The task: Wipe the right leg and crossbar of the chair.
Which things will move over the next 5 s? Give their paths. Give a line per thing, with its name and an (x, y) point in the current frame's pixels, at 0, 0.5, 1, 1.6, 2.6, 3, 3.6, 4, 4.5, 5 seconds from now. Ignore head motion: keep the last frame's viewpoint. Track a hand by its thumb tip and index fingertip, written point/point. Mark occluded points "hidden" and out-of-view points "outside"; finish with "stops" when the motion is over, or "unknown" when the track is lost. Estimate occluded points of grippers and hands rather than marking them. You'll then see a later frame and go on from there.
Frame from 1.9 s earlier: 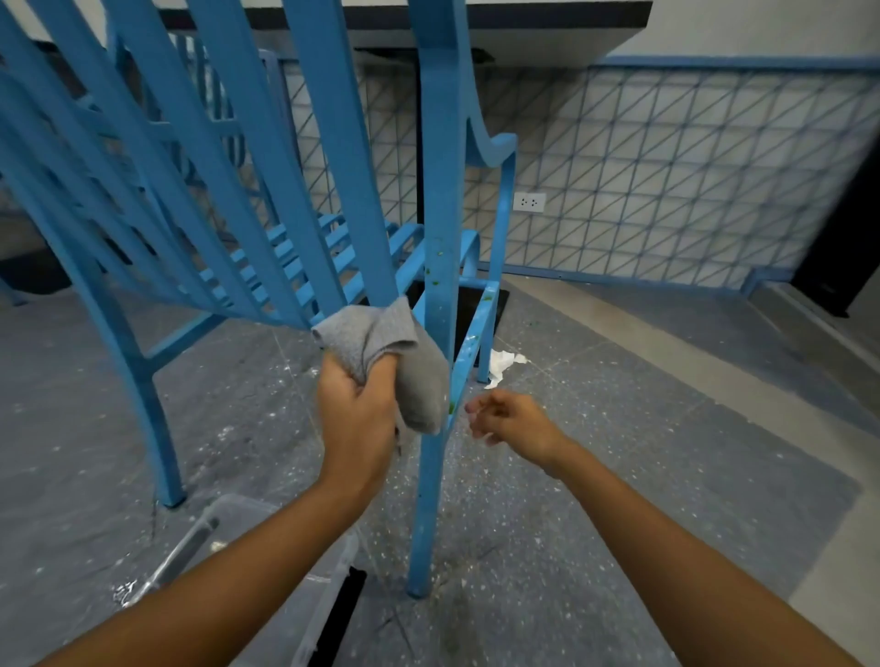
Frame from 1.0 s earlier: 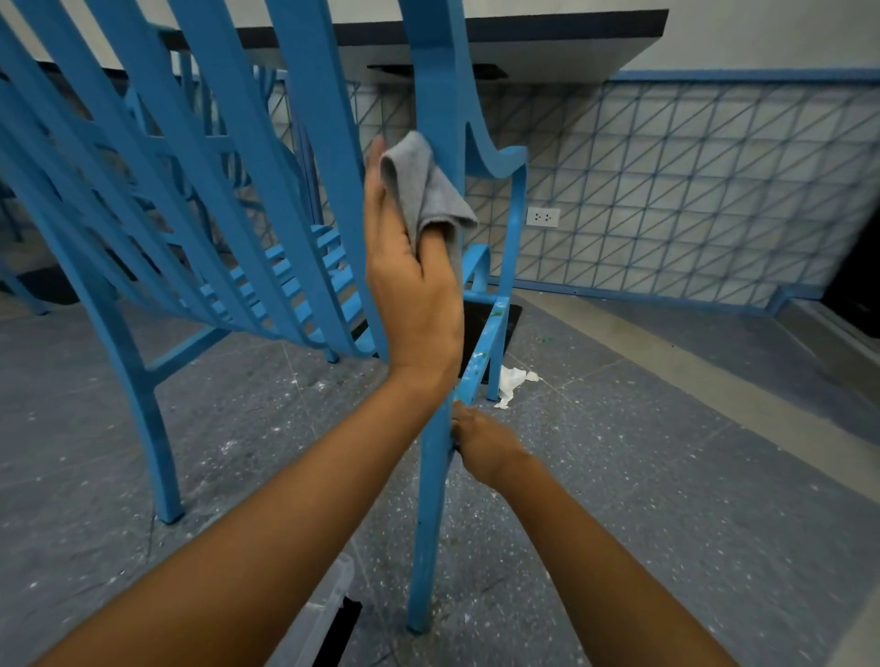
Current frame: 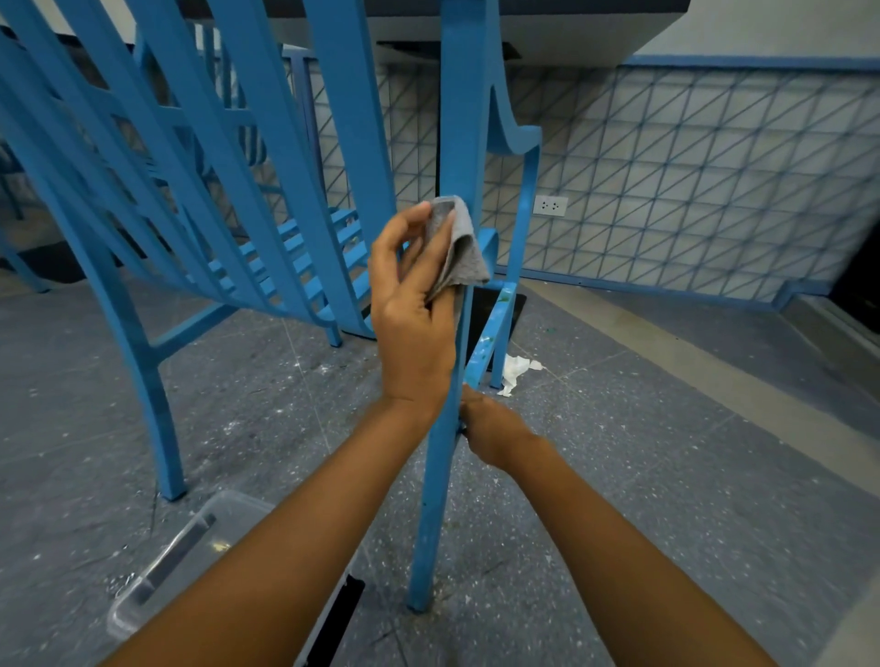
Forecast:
grey cleaning rag: (455, 245) (457, 345) (458, 348) (439, 411) (440, 460) (441, 492) (436, 506) (427, 531) (430, 545) (420, 562)
left hand: (443, 268)/(439, 216) (450, 355)/(452, 318) (461, 358)/(450, 320) (442, 420)/(425, 382) (447, 467)/(435, 437) (442, 496)/(440, 472) (439, 511)/(441, 489) (425, 541)/(433, 519) (426, 556)/(436, 541) (418, 570)/(426, 556)

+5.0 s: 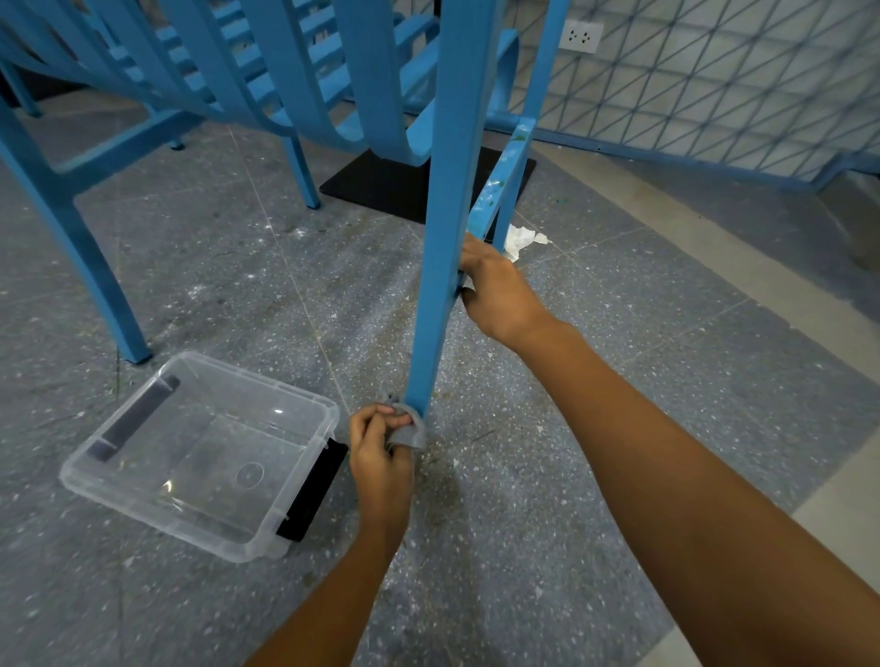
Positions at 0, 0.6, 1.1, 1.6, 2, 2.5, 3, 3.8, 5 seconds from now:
grey cleaning rag: (407, 426) (417, 445) (412, 441) (403, 455) (419, 463) (422, 422) (464, 305) (527, 277) (473, 237)
left hand: (405, 434)/(414, 421) (420, 445)/(427, 441) (413, 443)/(418, 436) (408, 455)/(411, 450) (402, 470)/(415, 460) (429, 394)/(424, 398) (460, 267)/(452, 248) (471, 259)/(427, 180) (461, 261)/(397, 194)
right hand: (468, 289)/(431, 250) (468, 289)/(431, 249) (467, 291)/(433, 250) (467, 290)/(432, 250) (467, 291)/(432, 247) (467, 290)/(432, 243) (479, 260)/(465, 215) (537, 231)/(503, 225) (460, 285)/(422, 270)

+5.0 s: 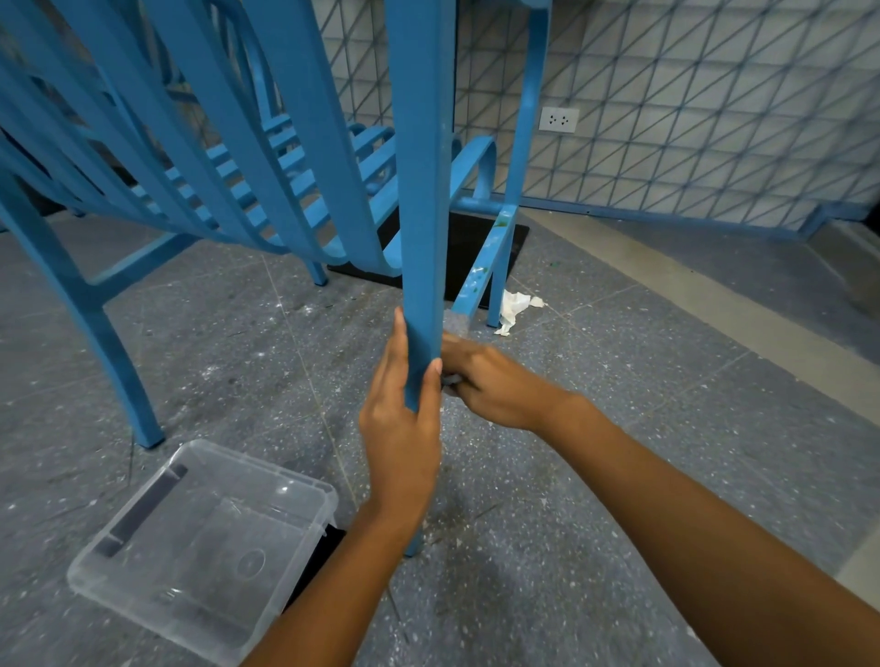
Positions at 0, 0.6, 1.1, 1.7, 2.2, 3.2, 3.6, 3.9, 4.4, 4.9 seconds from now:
grey cleaning rag: (455, 330) (458, 323) (446, 318) (451, 304) (456, 296) (467, 278) (460, 279) (467, 273) (470, 264) (473, 263)
left hand: (439, 362)/(376, 310) (441, 365)/(379, 312) (441, 368)/(372, 317) (459, 339)/(399, 282) (458, 324)/(434, 303) (461, 323)/(438, 304) (455, 322)/(435, 306) (457, 323)/(436, 301) (466, 321)/(451, 294) (460, 321)/(452, 300)
right hand: (445, 375)/(409, 363) (467, 340)/(435, 312) (458, 352)/(413, 330) (476, 325)/(439, 300) (480, 310)/(446, 290) (482, 301)/(449, 281) (483, 300)/(451, 276) (482, 291)/(457, 271) (490, 280)/(465, 259) (493, 276)/(464, 257)

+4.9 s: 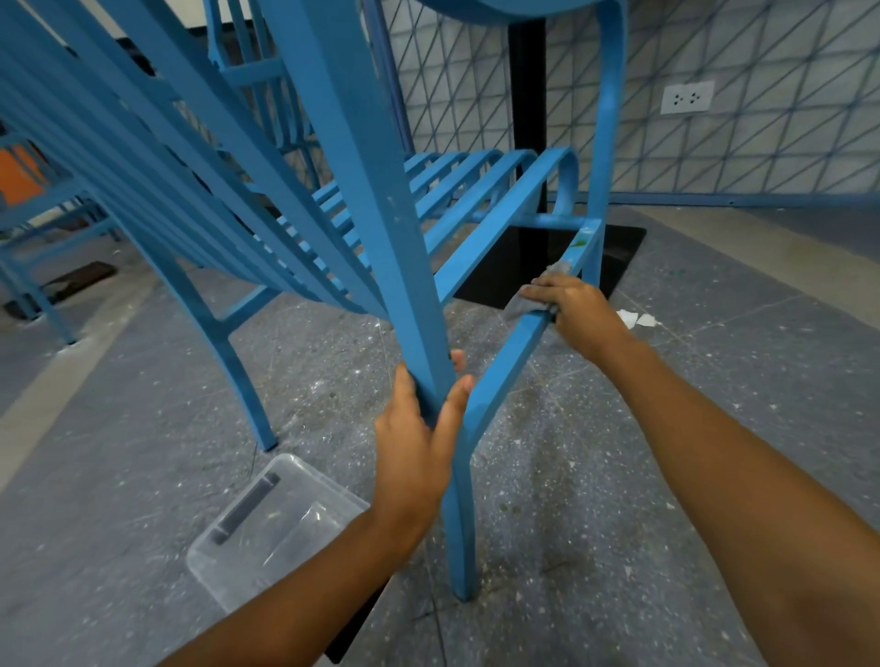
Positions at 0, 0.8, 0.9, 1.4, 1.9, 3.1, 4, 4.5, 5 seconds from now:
grey cleaning rag: (536, 293) (541, 279) (544, 276) (548, 270) (547, 268) (562, 240) (565, 237) (553, 266) (530, 289)
right hand: (560, 306)/(527, 287) (567, 296)/(542, 277) (569, 291)/(542, 270) (575, 284)/(548, 264) (575, 278)/(545, 265) (582, 247)/(559, 244) (587, 238)/(576, 233) (572, 260)/(552, 249) (563, 284)/(529, 269)

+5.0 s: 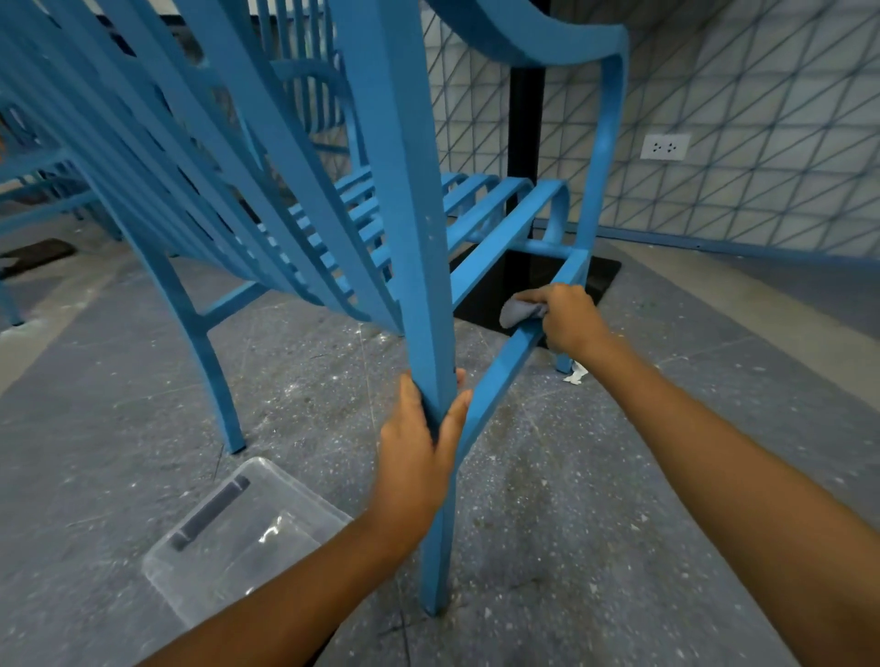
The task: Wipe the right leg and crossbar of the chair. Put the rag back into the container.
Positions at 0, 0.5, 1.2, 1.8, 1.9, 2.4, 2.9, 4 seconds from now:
grey cleaning rag: (521, 311) (493, 365) (484, 445) (434, 557) (409, 553) (291, 528) (245, 538) (291, 568)
left hand: (469, 394)/(455, 375) (469, 391)/(445, 372) (433, 401)/(429, 361) (426, 596)/(417, 453) (406, 606)/(419, 476) (272, 531)/(282, 513) (222, 536)/(240, 490) (268, 550)/(276, 531)
right hand: (553, 308)/(521, 292) (502, 381)/(475, 365) (483, 431)/(451, 433) (444, 518)/(417, 512) (404, 531)/(379, 518) (276, 510)/(285, 493) (276, 519)/(265, 520) (309, 552)/(318, 543)

